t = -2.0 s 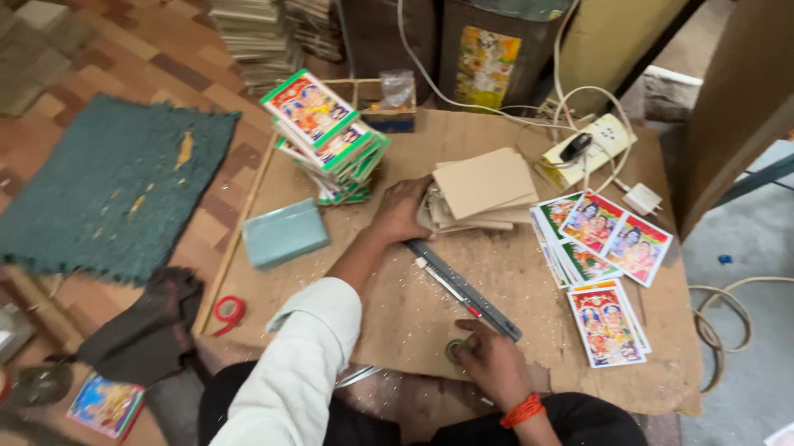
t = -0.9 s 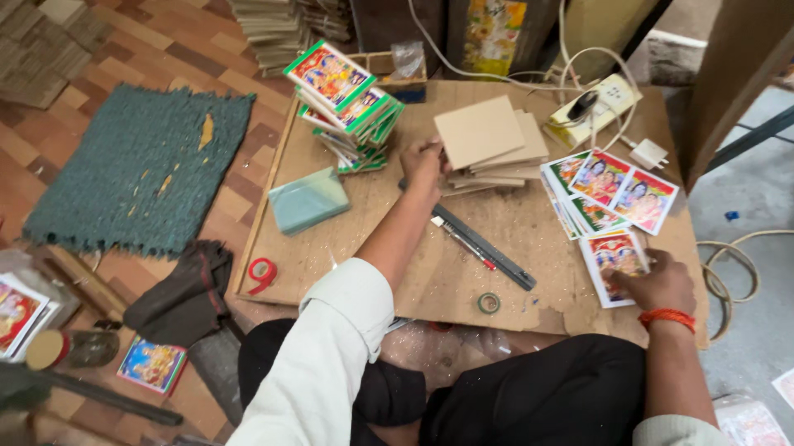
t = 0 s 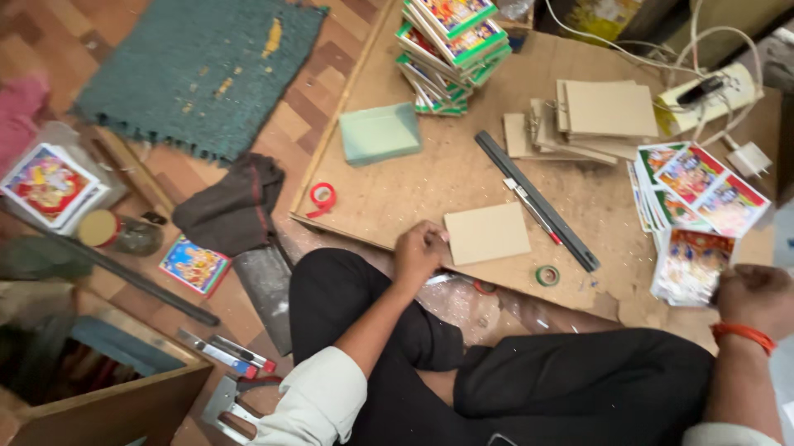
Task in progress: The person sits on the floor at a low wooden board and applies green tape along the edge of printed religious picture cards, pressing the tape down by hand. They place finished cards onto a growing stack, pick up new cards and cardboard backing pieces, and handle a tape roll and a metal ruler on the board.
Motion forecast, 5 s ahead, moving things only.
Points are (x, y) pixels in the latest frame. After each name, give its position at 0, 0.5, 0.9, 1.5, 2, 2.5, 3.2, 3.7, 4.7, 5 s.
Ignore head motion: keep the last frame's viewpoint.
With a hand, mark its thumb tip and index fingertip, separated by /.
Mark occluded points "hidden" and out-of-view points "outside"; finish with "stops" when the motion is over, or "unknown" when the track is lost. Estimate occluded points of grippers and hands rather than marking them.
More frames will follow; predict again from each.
cardboard backing piece: (488, 233) (494, 229) (519, 215) (519, 215) (519, 215) (494, 201) (489, 197) (483, 210) (484, 230) (484, 237)
red religious picture card: (695, 264) (684, 265) (667, 230) (594, 202) (496, 222) (482, 228) (484, 230) (483, 231) (483, 234) (484, 238)
left hand: (444, 236)/(442, 237) (445, 239)/(444, 234) (483, 240)/(484, 221) (556, 205)/(558, 200) (474, 223)/(469, 203) (459, 231)/(457, 208) (460, 226)/(454, 203) (459, 226)/(452, 203) (441, 219)/(448, 210) (450, 231)/(450, 225)
right hand: (731, 270)/(739, 272) (688, 276)/(721, 270) (687, 244)/(696, 244) (586, 224)/(603, 228) (564, 235)/(577, 216) (516, 229)/(526, 226) (516, 232)/(527, 220) (519, 235)/(526, 222) (540, 266)/(545, 254) (543, 272)/(543, 259)

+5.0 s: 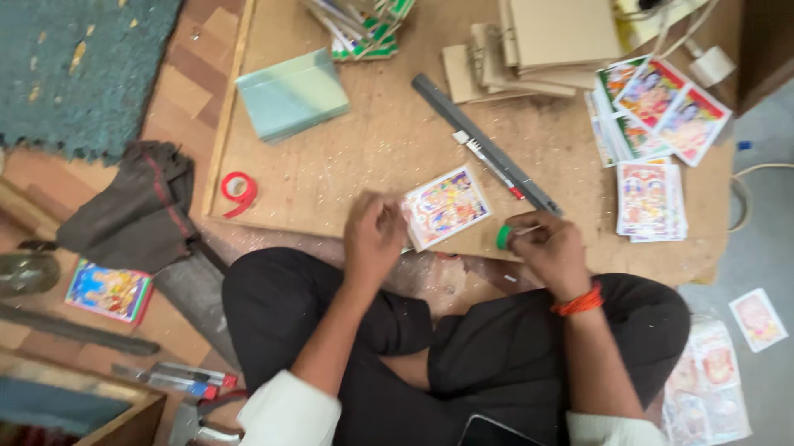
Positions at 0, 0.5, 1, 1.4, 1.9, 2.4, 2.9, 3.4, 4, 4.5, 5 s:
green tape roll: (506, 238) (460, 255) (440, 278) (436, 274) (435, 274) (435, 273) (437, 276) (444, 277) (443, 283) (442, 283) (452, 284)
left hand: (402, 215)/(400, 207) (451, 266)/(449, 250) (390, 216)/(387, 213) (394, 206)/(390, 202) (397, 205)/(391, 202) (392, 199)/(383, 178) (403, 232)/(393, 194) (337, 187)/(326, 169) (409, 279)/(419, 267) (415, 278)/(425, 266) (381, 216)/(390, 198)
right hand: (513, 241)/(512, 225) (464, 266)/(473, 251) (431, 283)/(434, 272) (427, 277)/(423, 255) (427, 276)/(424, 253) (427, 276)/(422, 253) (430, 288)/(424, 259) (440, 291)/(432, 263) (439, 295)/(447, 237) (444, 293)/(446, 240) (457, 290)/(455, 253)

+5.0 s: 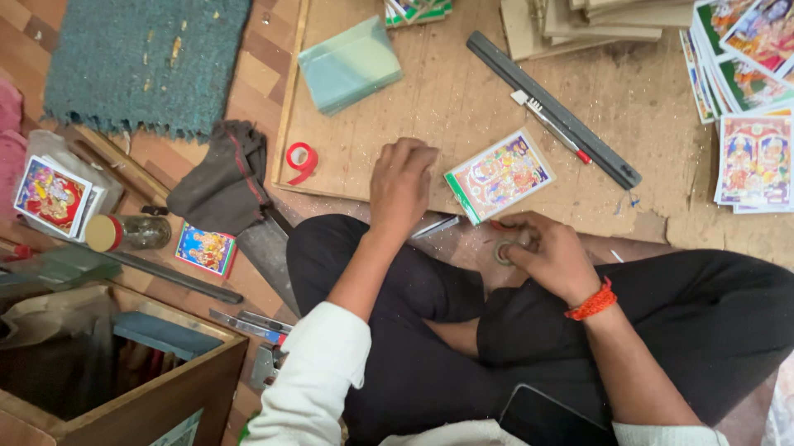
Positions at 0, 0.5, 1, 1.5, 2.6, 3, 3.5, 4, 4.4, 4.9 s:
green tape roll: (506, 253) (543, 206) (562, 195) (515, 215) (517, 256) stops
cardboard backing piece: (500, 176) (498, 185) (522, 167) (519, 179) stops
red religious picture card: (500, 176) (498, 185) (522, 167) (519, 179) stops
left hand: (426, 176)/(435, 156) (483, 242)/(494, 213) (506, 207)/(488, 150) (503, 225)/(507, 214) (462, 189)/(455, 189) (462, 190)/(456, 189) (457, 187)/(448, 163) (467, 187)/(457, 177) (467, 185)/(460, 171) (467, 197)/(465, 165)
right hand: (507, 254)/(506, 217) (550, 204)/(551, 168) (571, 196)/(576, 166) (516, 226)/(524, 206) (507, 258)/(501, 239) (506, 259)/(500, 240) (505, 258)/(499, 239) (509, 255)/(502, 236) (512, 255)/(505, 235) (513, 261)/(504, 238)

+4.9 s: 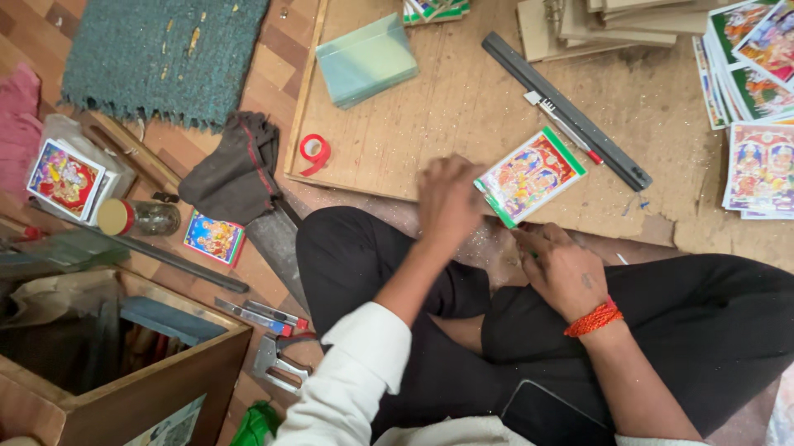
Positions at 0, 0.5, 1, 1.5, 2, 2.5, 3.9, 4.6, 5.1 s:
green tape roll: (528, 251) (536, 251) (538, 251) (537, 247) (531, 248) (531, 248) (570, 215) (584, 211) (598, 209)
red religious picture card: (530, 177) (530, 177) (530, 177) (530, 177) (530, 177) (530, 177) outside outside outside
cardboard backing piece: outside outside outside outside outside outside outside outside (569, 95)
left hand: (480, 192)/(480, 160) (435, 169)/(433, 137) (448, 178)/(452, 164) (475, 216)/(483, 201) (495, 243)/(507, 232) (491, 250)/(502, 238) outside (631, 10)/outside (512, 120)/(510, 124)
right hand: (523, 256)/(515, 233) (530, 255)/(523, 233) (531, 255)/(526, 235) (528, 251)/(544, 200) (526, 252)/(531, 208) (527, 250)/(532, 209) (576, 214)/(596, 172) (587, 207)/(588, 196) (603, 206)/(601, 194)

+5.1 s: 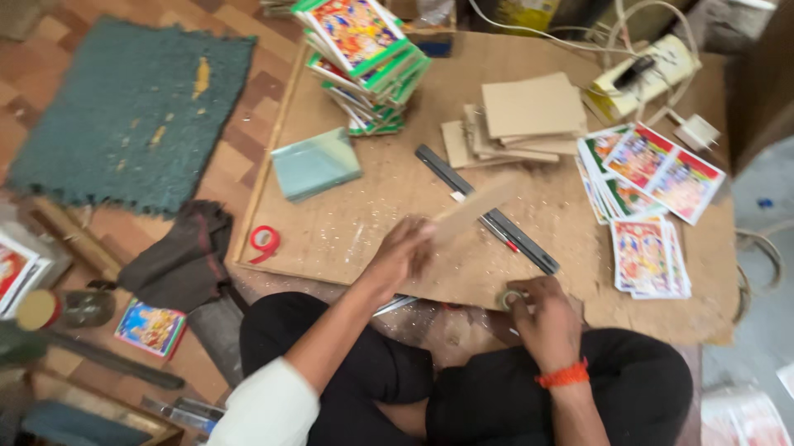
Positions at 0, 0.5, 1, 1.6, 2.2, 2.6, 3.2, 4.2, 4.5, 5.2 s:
cardboard backing piece: (474, 208) (420, 265) (415, 267) (415, 267) (415, 267) (415, 267) (414, 264) (420, 260) (415, 259) (420, 262)
red religious picture card: (640, 255) (630, 245) (650, 239) (626, 227) (554, 229) (451, 254) (417, 258) (422, 259) stops
dark red religious picture card: hidden hidden hidden (635, 225) (621, 254) (603, 248) stops
left hand: (430, 228)/(432, 227) (399, 311)/(395, 259) (370, 268)/(361, 251) (368, 268)/(360, 255) (536, 273)/(532, 228) (370, 252)/(369, 240) (389, 274)/(377, 245) (386, 275)/(378, 246) (377, 263)/(365, 234) (391, 308)/(378, 236)
right hand: (514, 299)/(511, 287) (599, 273)/(635, 251) (667, 250)/(670, 254) (650, 243)/(665, 247) (585, 245)/(597, 241) (485, 266)/(487, 258) (461, 264)/(451, 251) (460, 264)/(469, 257) (466, 294)/(457, 277) (450, 402)/(440, 383)

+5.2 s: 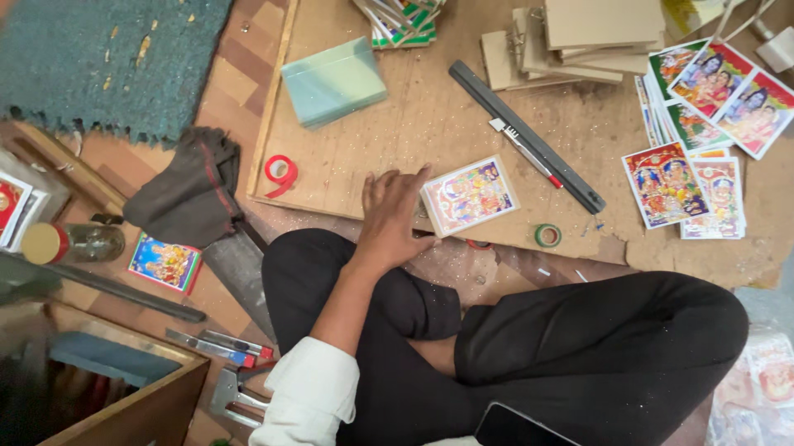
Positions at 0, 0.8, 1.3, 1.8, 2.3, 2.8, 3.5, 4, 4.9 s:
green tape roll: (547, 235) (547, 236) (497, 252) (481, 264) (465, 258) (465, 257) (468, 261) (468, 258) (468, 266)
left hand: (435, 245)/(425, 166) (451, 237)/(437, 180) (485, 275)/(485, 261) (457, 243)/(454, 244) (427, 193)/(423, 190) (428, 192)/(423, 189) (450, 227)/(432, 184) (379, 179)/(380, 172) (442, 256)/(452, 247)
right hand: (504, 340)/(493, 321) (555, 241)/(561, 222) (506, 255)/(506, 238) (470, 266)/(476, 254) (455, 256)/(457, 245) (455, 256)/(456, 239) (460, 266)/(453, 244) (462, 269)/(478, 220) (466, 272)/(481, 215)

